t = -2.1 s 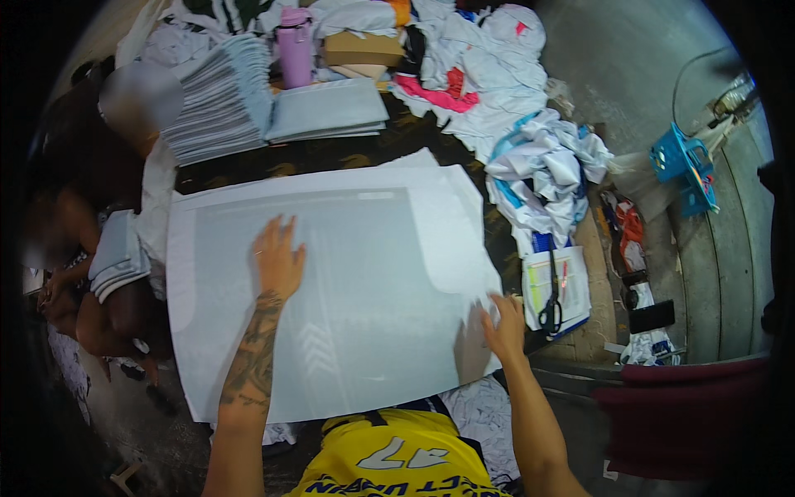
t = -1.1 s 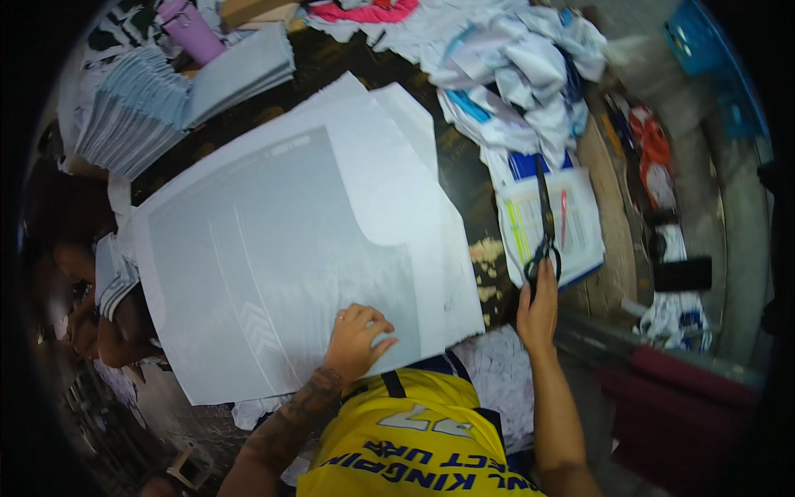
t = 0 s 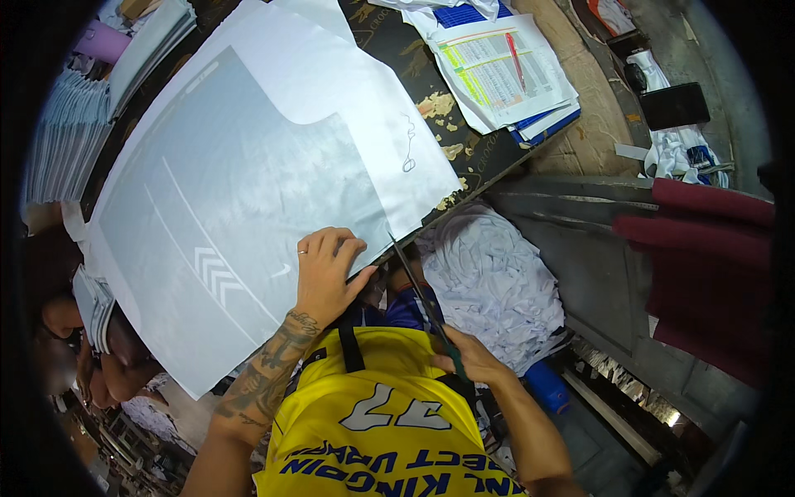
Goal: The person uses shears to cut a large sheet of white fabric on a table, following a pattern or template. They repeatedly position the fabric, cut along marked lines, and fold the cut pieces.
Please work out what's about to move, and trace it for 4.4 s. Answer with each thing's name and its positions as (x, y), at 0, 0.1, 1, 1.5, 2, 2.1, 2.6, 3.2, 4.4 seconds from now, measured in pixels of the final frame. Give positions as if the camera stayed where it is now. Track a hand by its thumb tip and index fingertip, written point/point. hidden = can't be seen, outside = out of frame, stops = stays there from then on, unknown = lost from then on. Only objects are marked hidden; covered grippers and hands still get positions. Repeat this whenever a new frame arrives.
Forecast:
pale gray printed fabric panel: (230, 209) (230, 209) (241, 208) (230, 213) (235, 215) (233, 214) (219, 211) (219, 211) (187, 206)
large shears with dark green handles: (431, 313) (409, 275) (391, 205) (460, 151) (432, 124) (433, 133) (378, 192) (315, 135) (306, 32)
left hand: (368, 267)/(360, 244) (371, 266)/(364, 241) (369, 269)/(365, 245) (350, 199)/(346, 169) (350, 200)/(346, 170) (344, 204)/(339, 173) (331, 243)/(337, 222) (335, 254)/(344, 236) (267, 86)/(246, 69)
right hand: (420, 354)/(429, 338) (405, 331)/(416, 312) (373, 239)/(402, 265) (466, 164)/(489, 160) (455, 135)/(467, 117) (457, 151)/(473, 131) (372, 231)/(414, 233) (277, 155)/(321, 174) (313, 6)/outside

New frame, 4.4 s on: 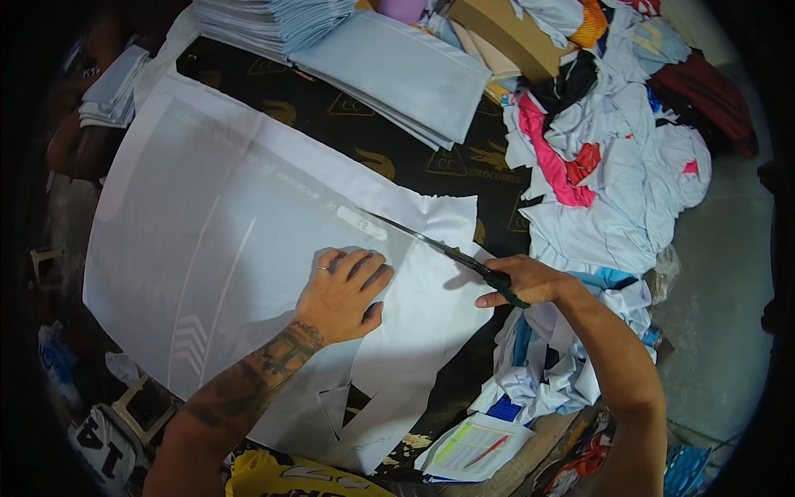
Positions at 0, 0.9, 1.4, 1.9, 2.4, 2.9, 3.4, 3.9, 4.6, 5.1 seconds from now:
pale gray printed fabric panel: (224, 267) (212, 258) (198, 258) (198, 258) (222, 248) (227, 255) (282, 312) (264, 316) (265, 298) (212, 327)
large shears with dark green handles: (453, 253) (388, 220) (336, 187) (281, 153) (240, 124) (255, 132) (372, 464) (245, 422) (204, 383) (199, 417)
white fabric offcut: hidden hidden hidden hidden hidden hidden (151, 238) (151, 241) (165, 224) (145, 212)
left hand: (375, 306)/(387, 274) (381, 311)/(391, 277) (229, 213)/(235, 180) (215, 256)/(217, 241) (271, 366)/(279, 356) (325, 405)/(352, 374) (217, 325)/(167, 309) (205, 390)/(205, 390) (212, 393)/(216, 394) (137, 238)/(142, 218)
right hand: (477, 308)/(500, 290) (406, 276)/(446, 264) (343, 243)/(398, 238) (281, 204)/(338, 194) (232, 165)/(285, 153) (249, 198)/(303, 203) (364, 495)/(377, 495) (238, 460)/(262, 445) (192, 410)/(224, 420) (180, 436)/(201, 450)

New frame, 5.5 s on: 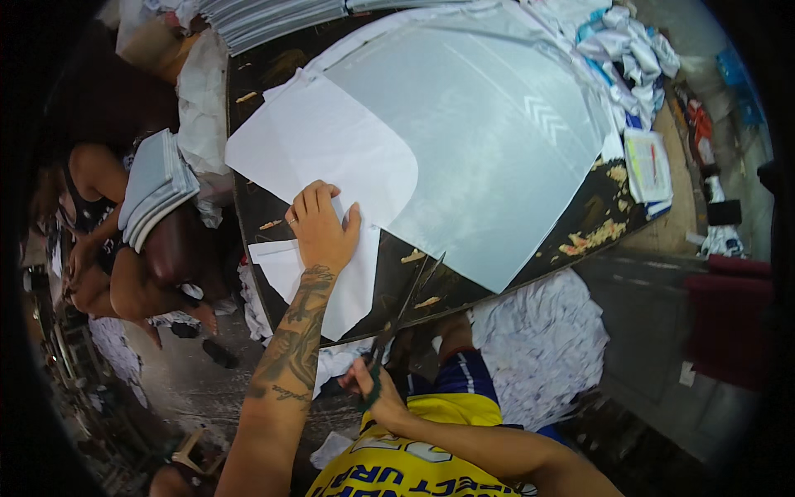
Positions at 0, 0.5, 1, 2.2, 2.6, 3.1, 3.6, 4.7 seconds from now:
pale gray printed fabric panel: (472, 130) (478, 143) (480, 142) (469, 105) (468, 107) (471, 103) (474, 108) (486, 108)
large shears with dark green handles: (391, 333) (359, 272) (392, 287) (437, 187) (442, 192) (445, 188) (431, 177) (578, 182)
white fabric offcut: (323, 162) (324, 158) (326, 155) (316, 166) (315, 169) (314, 172) (313, 174) (269, 20)
left hand: (350, 209)/(336, 194) (350, 212)/(335, 194) (348, 214)/(332, 194) (353, 230)/(334, 208) (354, 232)/(336, 211) (355, 240)/(337, 217) (354, 238)/(336, 215) (287, 30)/(278, 31)
right hand: (358, 360)/(352, 380) (321, 302)/(310, 319) (362, 312)/(369, 342) (445, 224)/(476, 239) (450, 224)/(476, 240) (453, 222)/(477, 232) (445, 211)/(468, 219) (570, 192)/(577, 201)

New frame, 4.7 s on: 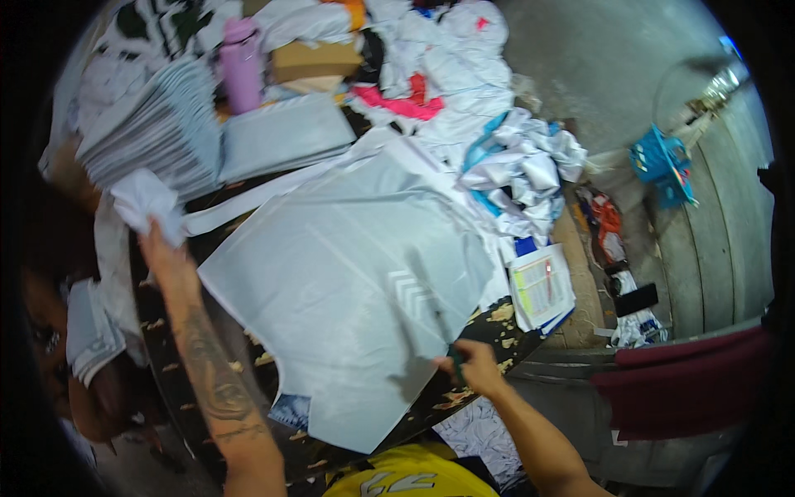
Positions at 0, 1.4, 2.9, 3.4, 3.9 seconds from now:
pale gray printed fabric panel: (354, 286) (332, 326) (390, 435) (306, 303) (305, 274)
large shears with dark green handles: (450, 345) (538, 299) stops
left hand: (166, 221)/(161, 214) (272, 466)/(255, 462) (327, 477)/(313, 470) (304, 407)/(297, 405) (254, 280)/(233, 272)
right hand: (438, 362)/(450, 362) (476, 331)/(485, 328) (480, 397)/(483, 386) (402, 334)/(400, 327) (336, 243)/(353, 227)

